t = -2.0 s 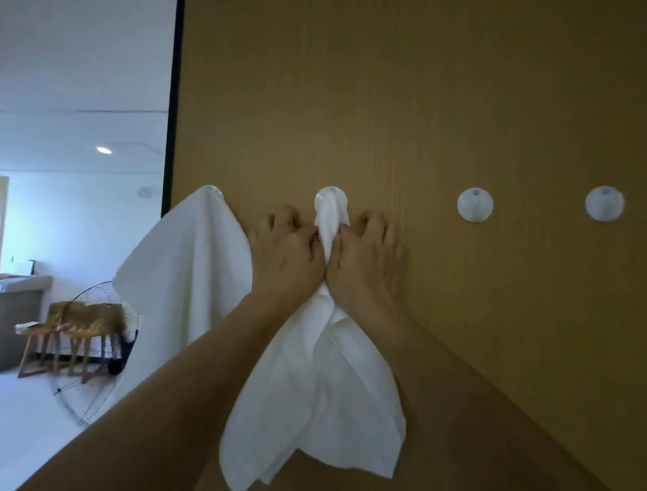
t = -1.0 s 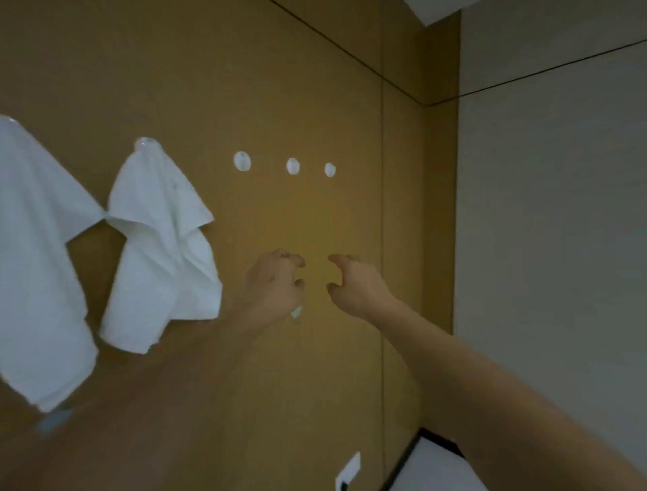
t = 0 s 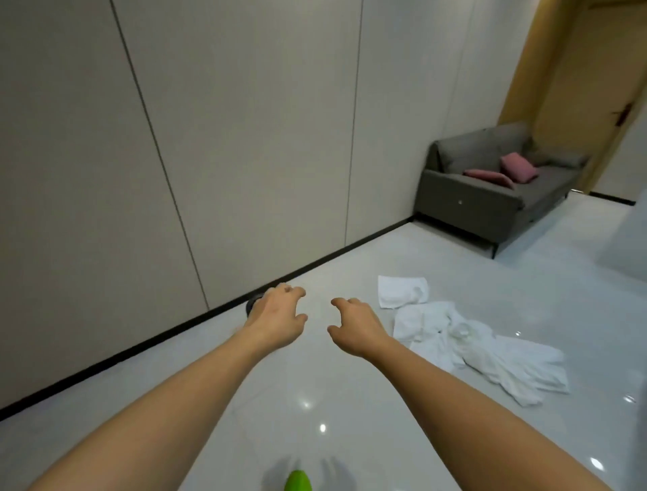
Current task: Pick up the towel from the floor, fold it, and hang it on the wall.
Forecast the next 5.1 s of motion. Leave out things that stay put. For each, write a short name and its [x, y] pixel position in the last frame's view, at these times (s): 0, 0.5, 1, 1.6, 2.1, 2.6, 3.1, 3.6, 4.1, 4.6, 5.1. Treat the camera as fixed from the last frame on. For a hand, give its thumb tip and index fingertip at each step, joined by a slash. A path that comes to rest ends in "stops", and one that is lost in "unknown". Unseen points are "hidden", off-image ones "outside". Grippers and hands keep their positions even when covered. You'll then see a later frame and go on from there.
white towel: [443, 347] [443, 347] [443, 347] [443, 347] [436, 347] [454, 304] [508, 259] outside outside outside outside
left hand: [306, 311]/[303, 289] [394, 276]/[393, 267] [434, 283]/[431, 280] [428, 311]/[425, 312] [399, 343]/[397, 344] [434, 303]/[433, 305] [568, 224]/[558, 225] outside outside outside outside
right hand: [331, 326]/[335, 300] [417, 303]/[426, 296] [458, 304]/[463, 307] [445, 327]/[445, 333] [413, 359]/[413, 361] [449, 308]/[450, 308] [572, 212]/[573, 212] outside outside outside outside

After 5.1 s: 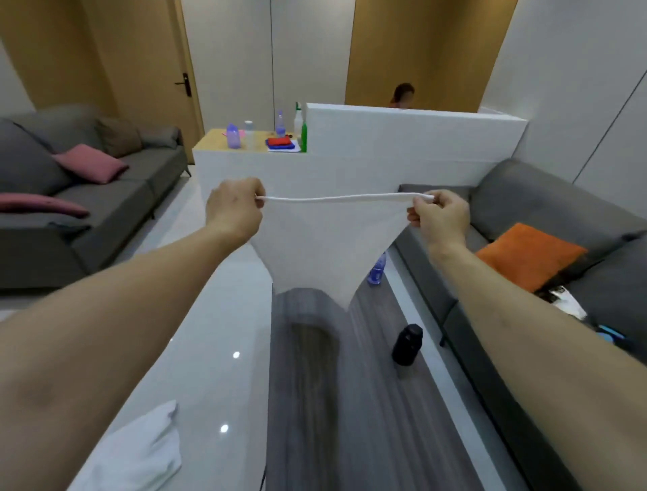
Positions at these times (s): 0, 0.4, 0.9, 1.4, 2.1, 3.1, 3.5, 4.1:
white towel: [329, 243] [365, 401] outside outside outside outside [229, 398] outside
left hand: [250, 201]/[260, 202] [291, 413]/[293, 415] outside outside outside outside [89, 410]/[73, 421] unknown
right hand: [418, 204]/[416, 205] [467, 405]/[468, 408] outside [437, 488]/[436, 487] outside outside/[430, 486] [324, 338]/[331, 343] outside

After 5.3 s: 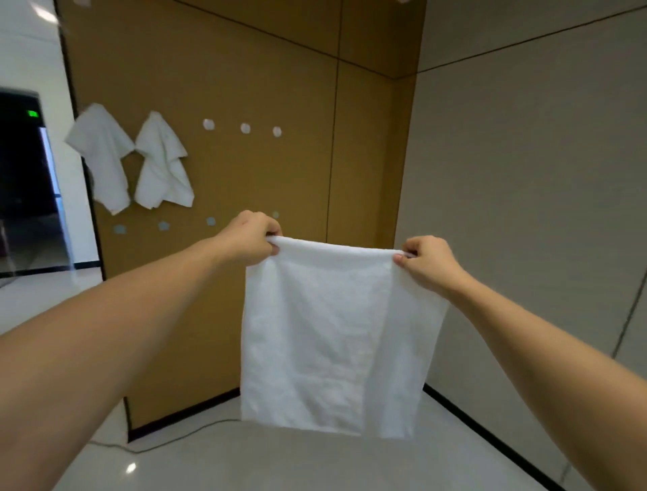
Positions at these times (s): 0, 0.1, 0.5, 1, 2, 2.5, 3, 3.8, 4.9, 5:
white towel: [336, 339] [323, 302] [279, 259] [230, 206] [215, 165] [218, 171] [210, 171] [206, 164] hidden hidden
left hand: [276, 248]/[278, 245] [262, 230]/[268, 225] [220, 207]/[243, 216] [214, 165]/[201, 168] [197, 122]/[201, 118] [208, 134]/[206, 138] [204, 148]/[204, 143] [275, 172]/[280, 165] outside outside
right hand: [396, 254]/[405, 266] [373, 231]/[378, 240] [307, 204]/[311, 213] [255, 167]/[253, 165] [226, 127]/[219, 123] [214, 138]/[214, 143] [214, 150]/[211, 151] [286, 185]/[295, 173] outside outside

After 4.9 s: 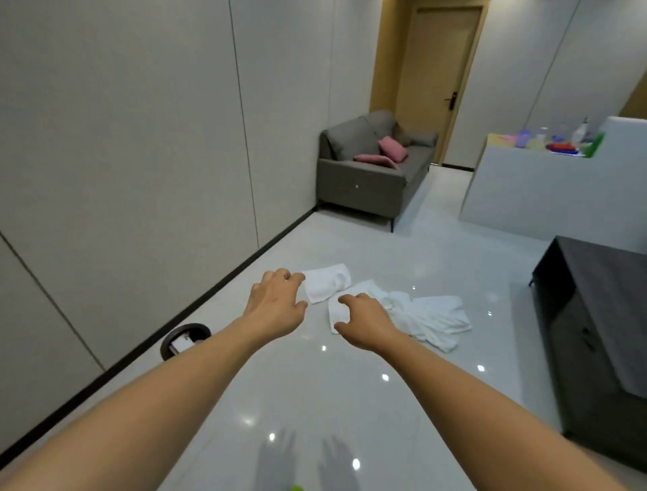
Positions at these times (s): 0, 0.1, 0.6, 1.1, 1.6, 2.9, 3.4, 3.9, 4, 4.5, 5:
white towel: [349, 299] [349, 299] [349, 299] [349, 299] [349, 299] [415, 236] [530, 192] [616, 219] outside outside outside
left hand: [306, 297]/[301, 271] [316, 285]/[313, 264] [337, 267]/[337, 259] [346, 248]/[343, 246] [344, 282]/[342, 282] [422, 216]/[429, 214] [539, 154]/[534, 154] outside outside outside outside
right hand: [338, 324]/[342, 300] [350, 311]/[355, 293] [364, 290]/[372, 284] [373, 266]/[377, 270] [366, 293]/[368, 298] [429, 214]/[425, 215] [551, 195]/[547, 195] outside outside outside outside

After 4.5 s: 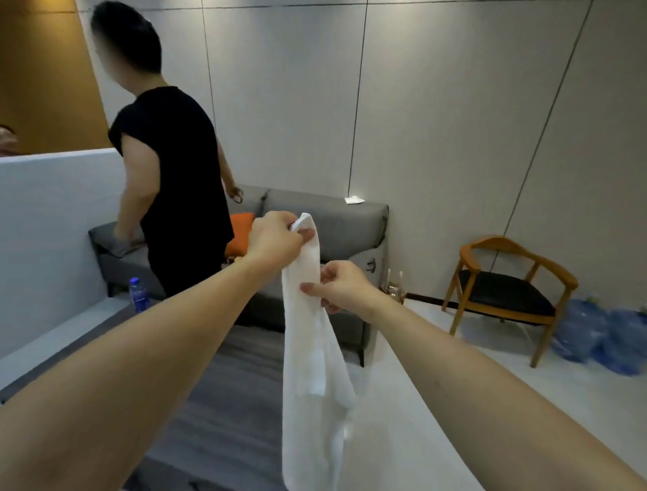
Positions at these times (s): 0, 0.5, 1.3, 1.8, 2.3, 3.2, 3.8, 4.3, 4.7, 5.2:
white towel: [311, 359] [281, 271] [155, 283] [103, 232] [182, 267] [297, 370] [272, 368] [246, 379] [242, 398] [239, 389]
left hand: [311, 225]/[304, 238] [225, 190]/[223, 195] [33, 201]/[30, 201] outside [149, 286]/[149, 287] [293, 410]/[287, 418] [228, 390]/[229, 398] [210, 409]/[207, 416] [277, 435]/[282, 441] [263, 418]/[264, 424]
right hand: [302, 284]/[312, 282] [294, 207]/[305, 217] [173, 192]/[181, 196] [140, 165]/[145, 172] [224, 256]/[227, 259] [336, 342]/[337, 346] [281, 326]/[285, 330] [258, 334]/[257, 338] [299, 407]/[302, 408] [271, 397]/[272, 402]

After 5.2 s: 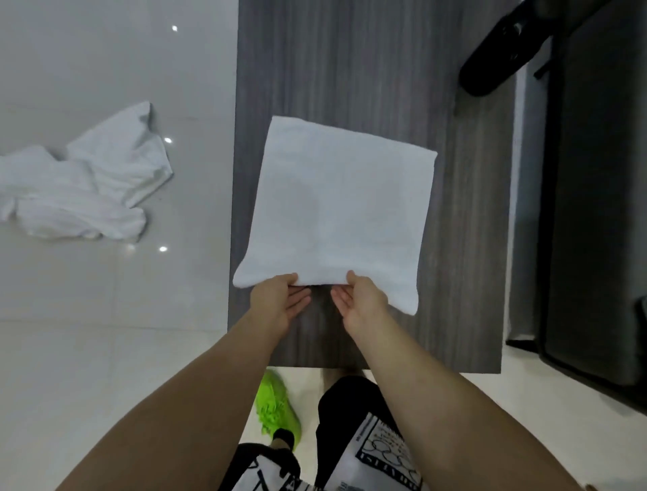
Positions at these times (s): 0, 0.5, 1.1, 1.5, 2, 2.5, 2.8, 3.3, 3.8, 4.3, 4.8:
white towel: [339, 211] [55, 308] hidden hidden hidden hidden hidden hidden hidden hidden hidden
left hand: [300, 279]/[300, 278] outside unknown
right hand: [344, 274]/[343, 275] [77, 146]/[90, 109] unknown

